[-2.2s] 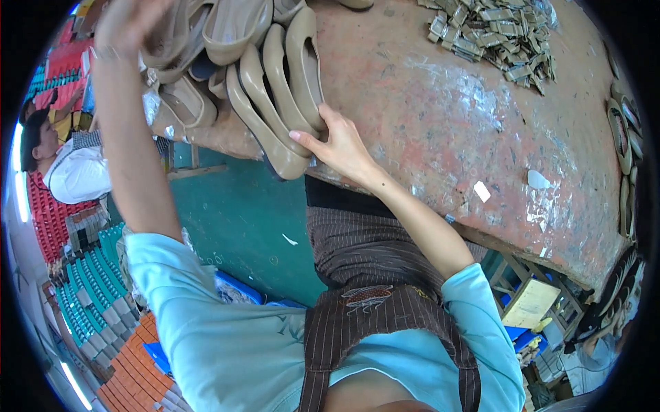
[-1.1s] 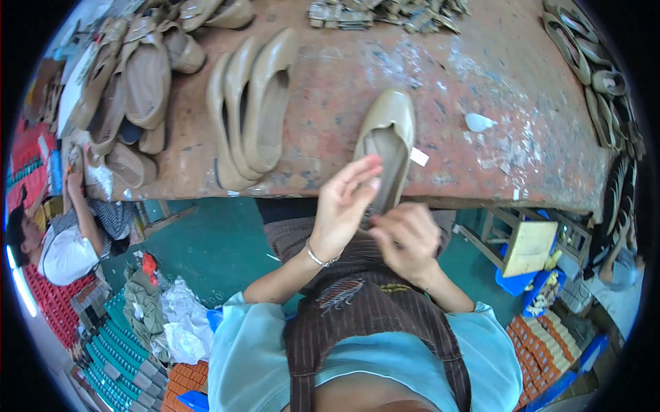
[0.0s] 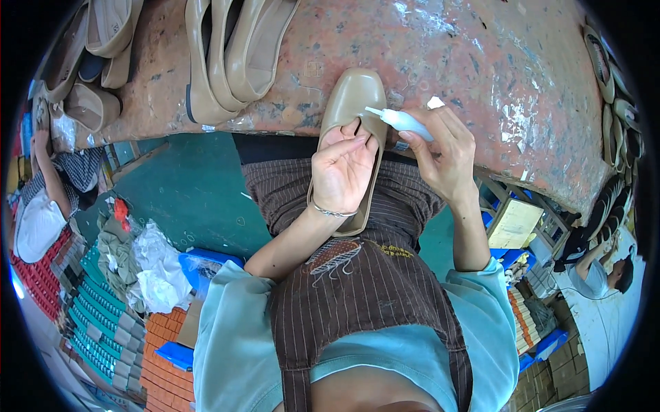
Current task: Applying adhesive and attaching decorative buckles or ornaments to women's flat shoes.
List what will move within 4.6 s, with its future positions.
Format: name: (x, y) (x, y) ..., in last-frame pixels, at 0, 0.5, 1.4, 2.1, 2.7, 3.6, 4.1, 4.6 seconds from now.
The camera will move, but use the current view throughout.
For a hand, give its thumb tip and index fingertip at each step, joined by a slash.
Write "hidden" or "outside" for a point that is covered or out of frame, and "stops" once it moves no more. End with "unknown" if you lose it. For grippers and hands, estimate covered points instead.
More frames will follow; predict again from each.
small white glue bottle: (404, 123) (392, 121) (388, 121) (473, 81) stops
beige strap buckle ornament: hidden hidden hidden hidden (501, 6) (362, 105) (357, 106) hidden
left hand: (356, 140)/(354, 125) (361, 136)/(366, 106) (360, 136)/(365, 111) (350, 141)/(343, 134) (347, 140)/(335, 142) (351, 132)/(361, 104) (357, 110)/(364, 101) unknown
right hand: (405, 131)/(409, 113) (398, 129)/(403, 118) (397, 128)/(406, 123) (471, 89)/(479, 65) (493, 5)/(504, 1) (374, 121)/(377, 91) (376, 126)/(379, 95) (486, 107)/(504, 96)

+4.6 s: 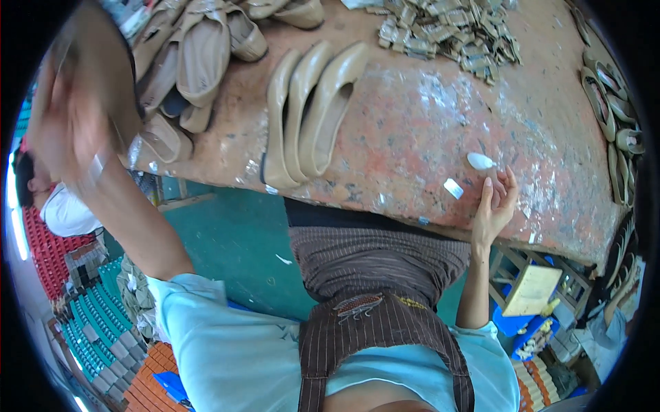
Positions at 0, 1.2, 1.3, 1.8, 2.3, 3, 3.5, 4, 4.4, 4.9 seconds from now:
beige flat shoe: (330, 110) (384, 220) (379, 229) (381, 227) (382, 225) (381, 226) (382, 224) (379, 226) (380, 224) (384, 226)
small white glue bottle: (480, 161) (475, 191) (458, 199) (428, 206) (418, 204) (421, 206) (490, 136) (484, 137) stops
beige strap buckle ornament: hidden hidden hidden hidden hidden hidden hidden (491, 75) (506, 133) (488, 168)
right hand: (490, 180)/(505, 168) (466, 192)/(473, 180) (453, 201)/(460, 189) (428, 209)/(432, 197) (420, 210)/(426, 198) (427, 211)/(429, 199) (486, 143)/(495, 133) (489, 70)/(496, 67) (511, 147)/(516, 142) (488, 187)/(497, 171)

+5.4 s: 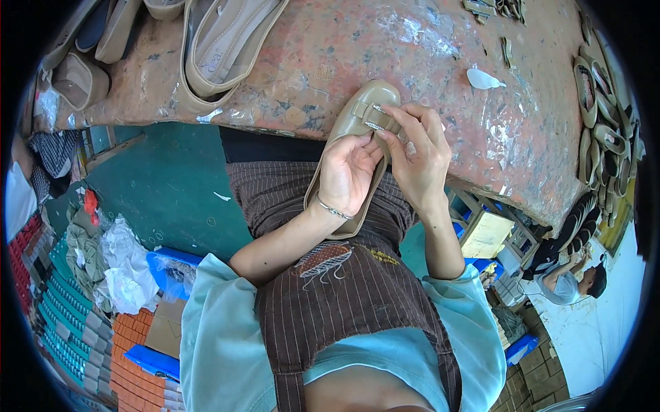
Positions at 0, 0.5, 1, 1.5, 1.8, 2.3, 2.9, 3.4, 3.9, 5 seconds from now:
beige flat shoe: (233, 36) (233, 36) (247, 8) (367, 113) (362, 103) (359, 161) (355, 161) (355, 161) (357, 160) (352, 164)
small white glue bottle: (483, 79) (483, 79) (483, 79) (483, 79) (483, 79) (451, 120) (405, 137) (401, 134) (452, 117) (454, 70)
beige strap buckle ornament: (375, 117) (376, 132) hidden hidden hidden hidden hidden hidden hidden hidden
beige strap buckle ornament: (506, 51) (506, 51) (506, 51) (506, 51) (506, 51) (506, 51) (506, 51) (506, 51) (506, 51) (483, 110)
right hand: (387, 134)/(391, 108) (420, 136)/(427, 111) (254, 46)/(262, 49) (391, 156)/(392, 157) (470, 100)/(491, 96) (441, 124)/(448, 115) (403, 145)/(410, 133) (403, 143)/(409, 133) (443, 123)/(444, 113) (496, 120)/(490, 110)

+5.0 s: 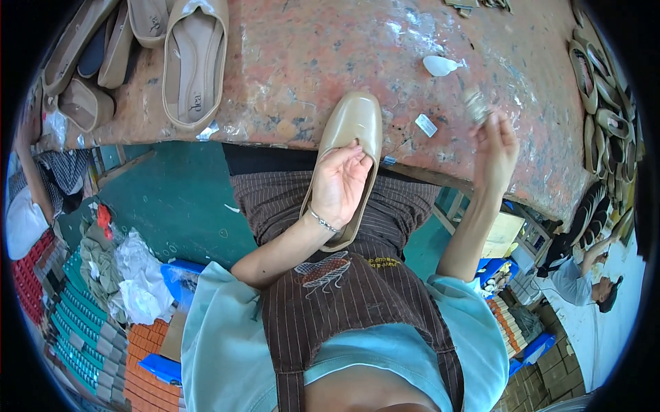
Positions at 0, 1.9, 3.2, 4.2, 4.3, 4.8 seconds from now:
beige flat shoe: (195, 62) (195, 62) (330, 146) (338, 175) stops
small white glue bottle: (440, 66) (440, 66) (421, 131) (381, 145) stops
right hand: (490, 115)/(483, 106) (460, 111)/(470, 103) (411, 137)/(418, 117) (385, 152)/(389, 138) stops

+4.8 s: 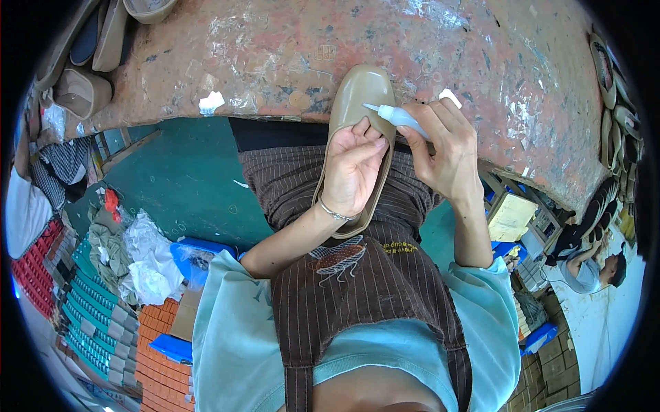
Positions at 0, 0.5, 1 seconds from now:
small white glue bottle: (401, 117) (409, 122) (436, 14)
left hand: (382, 143)/(380, 105) (378, 143)/(379, 107) (379, 138)/(362, 130)
right hand: (409, 127)/(412, 115) (415, 130)/(419, 119) (432, 24)/(439, 13)

